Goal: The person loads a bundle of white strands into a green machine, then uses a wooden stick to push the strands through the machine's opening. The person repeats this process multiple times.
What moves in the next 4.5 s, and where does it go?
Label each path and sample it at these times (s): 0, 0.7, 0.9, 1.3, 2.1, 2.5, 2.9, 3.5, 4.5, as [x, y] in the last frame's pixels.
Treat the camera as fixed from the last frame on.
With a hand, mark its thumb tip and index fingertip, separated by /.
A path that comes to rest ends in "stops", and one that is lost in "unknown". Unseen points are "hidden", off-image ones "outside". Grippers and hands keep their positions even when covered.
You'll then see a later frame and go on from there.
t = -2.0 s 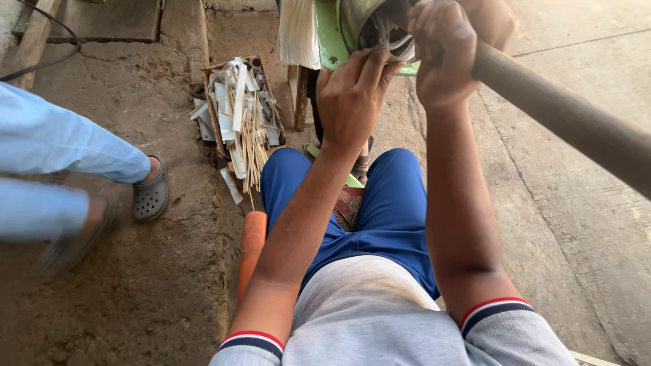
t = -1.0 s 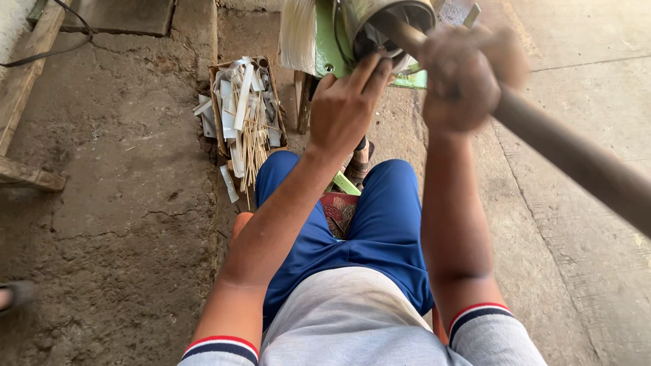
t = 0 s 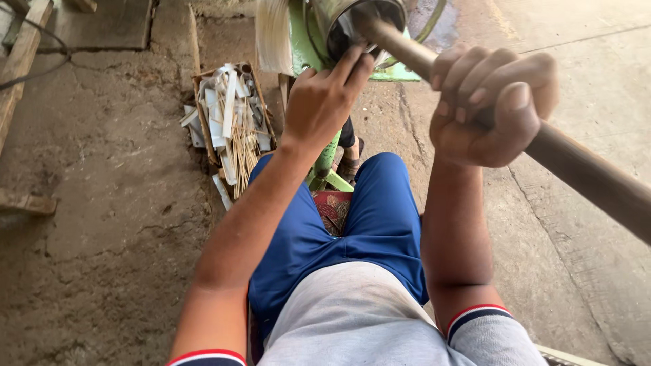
long wooden stick: [539, 140] [517, 79] [522, 64] [522, 129] outside [485, 43] [491, 39] [258, 216] [181, 215]
left hand: [355, 73]/[363, 56] [358, 66]/[359, 52] [358, 69]/[363, 51] [355, 70]/[359, 52] [358, 69]/[361, 49] [359, 68]/[361, 48] [359, 69]/[364, 43] [253, 232]/[240, 221] [323, 99]/[323, 87]
right hand: [506, 86]/[486, 95] [433, 5]/[417, 39] [460, 12]/[448, 46] [484, 66]/[470, 88] outside outside/[436, 32] outside/[415, 2] [283, 256]/[289, 201] [365, 75]/[368, 54]

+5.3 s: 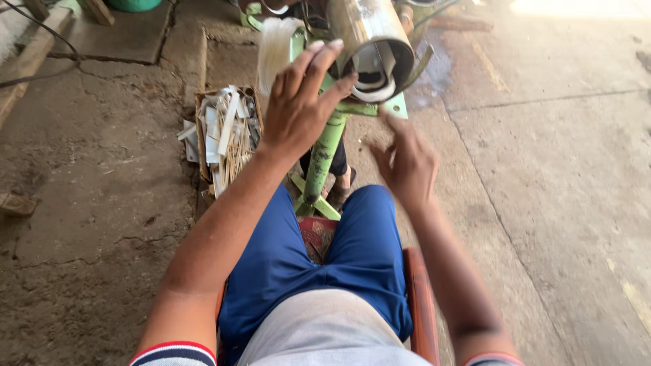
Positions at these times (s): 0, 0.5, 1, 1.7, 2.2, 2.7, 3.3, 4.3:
metal cylinder on green swivel mount: [370, 46] [350, 43] [349, 41] [347, 38] [344, 41] [362, 48] stops
left hand: [340, 80]/[350, 62] [288, 47]/[249, 11] unknown
right hand: [365, 142]/[381, 112] [347, 223]/[350, 210] [379, 193]/[377, 187] [379, 54]/[394, 26] [385, 18]/outside [358, 108]/[370, 75] [362, 100]/[370, 69] [353, 94]/[373, 80]

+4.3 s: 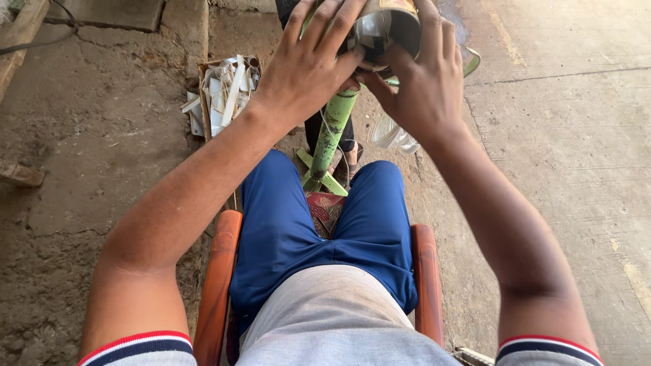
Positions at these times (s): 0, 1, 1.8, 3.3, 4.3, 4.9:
metal cylinder on green swivel mount: [384, 28] [383, 32] [382, 63] [385, 26] stops
left hand: [348, 68]/[343, 53] [349, 67]/[351, 60] [325, 157]/[331, 143] [361, 87]/[365, 59] [349, 86]/[367, 63] [352, 86]/[368, 63]
right hand: [367, 80]/[389, 65] [381, 86]/[387, 60] [323, 220]/[323, 212] [339, 225]/[336, 219] stops

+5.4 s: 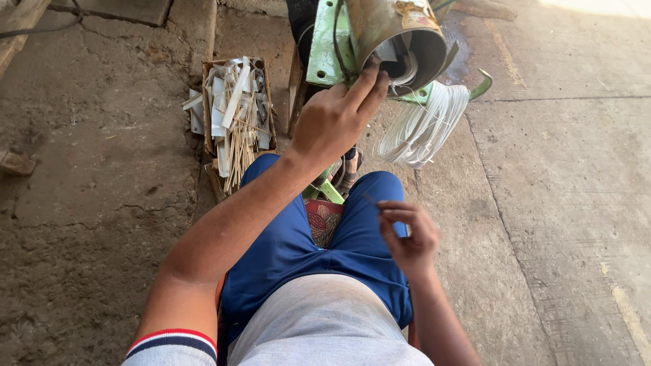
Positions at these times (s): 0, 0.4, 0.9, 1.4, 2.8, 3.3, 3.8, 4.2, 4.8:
metal cylinder on green swivel mount: [397, 43] [400, 42] [399, 42] [401, 43] [410, 30] [401, 44] [403, 41] [393, 36] [389, 35]
thin dark pick tool: [372, 200] [375, 200] [418, 131] [406, 87] hidden hidden hidden [385, 68] [380, 62]
left hand: [361, 99]/[379, 76] [363, 100]/[382, 75] [364, 101]/[383, 76] [362, 102]/[382, 77] [397, 99]/[411, 70] [378, 58]/[380, 13] [360, 104]/[381, 77] [366, 99]/[376, 80] [367, 99]/[375, 78]
right hand: [381, 217]/[386, 216] [385, 211]/[394, 214] [427, 149]/[434, 154] [414, 105]/[420, 106] [438, 74]/[438, 81] [398, 89]/[403, 92] [402, 88]/[407, 91] [395, 82]/[401, 84] [391, 76]/[396, 77]

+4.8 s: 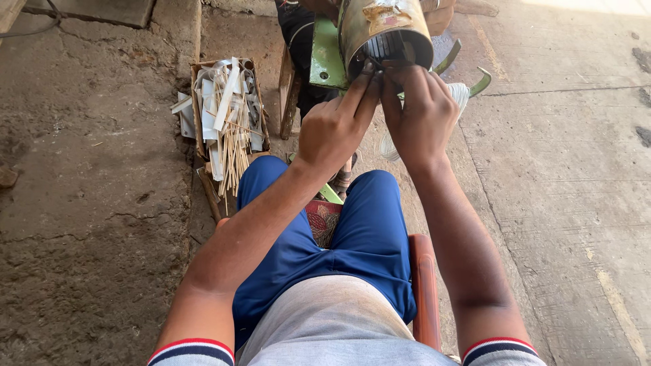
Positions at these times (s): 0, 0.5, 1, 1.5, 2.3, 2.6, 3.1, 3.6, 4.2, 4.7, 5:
metal cylinder on green swivel mount: [384, 37] [387, 38] [390, 31] [388, 24] [389, 14] [387, 19] [392, 19] [387, 27] [396, 46] [421, 32] [410, 36]
left hand: [363, 100]/[371, 79] [364, 62]/[367, 18] [361, 62]/[367, 13] [363, 68]/[369, 15] [361, 55]/[369, 6] [360, 55]/[366, 4] [361, 57]/[368, 1] [359, 61]/[364, 9] [356, 60]/[356, 14] [334, 71]/[340, 17] unknown
right hand: [388, 77]/[393, 78] [389, 83]/[394, 84] [386, 83]/[388, 81] [377, 88]/[379, 89] [376, 92]/[379, 77] [374, 89]/[378, 81] [373, 90]/[375, 82] [369, 106]/[380, 52] [340, 219]/[335, 201] [328, 260]/[324, 250] [343, 262]/[338, 248]

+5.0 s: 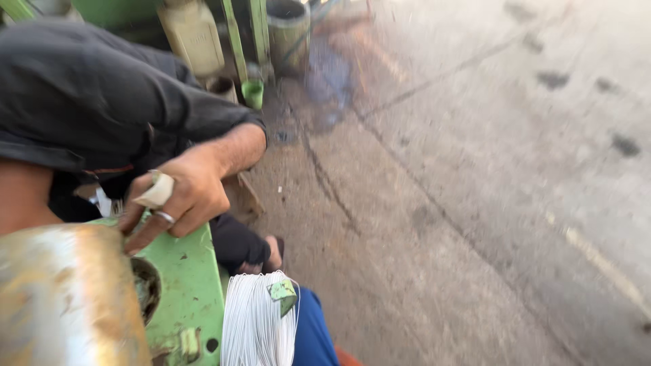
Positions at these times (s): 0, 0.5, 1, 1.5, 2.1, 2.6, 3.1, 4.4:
metal cylinder on green swivel mount: [88, 230] [91, 226] outside stops
bundle of short brown sticks: hidden hidden hidden hidden hidden [89, 210] [115, 235] [203, 358]
right hand: outside/[247, 363] outside/[240, 364] [227, 349]/[220, 347] [311, 297]/[315, 284] [345, 287]/[358, 270] [337, 292]/[348, 277] [339, 288]/[347, 277] outside/[173, 365]

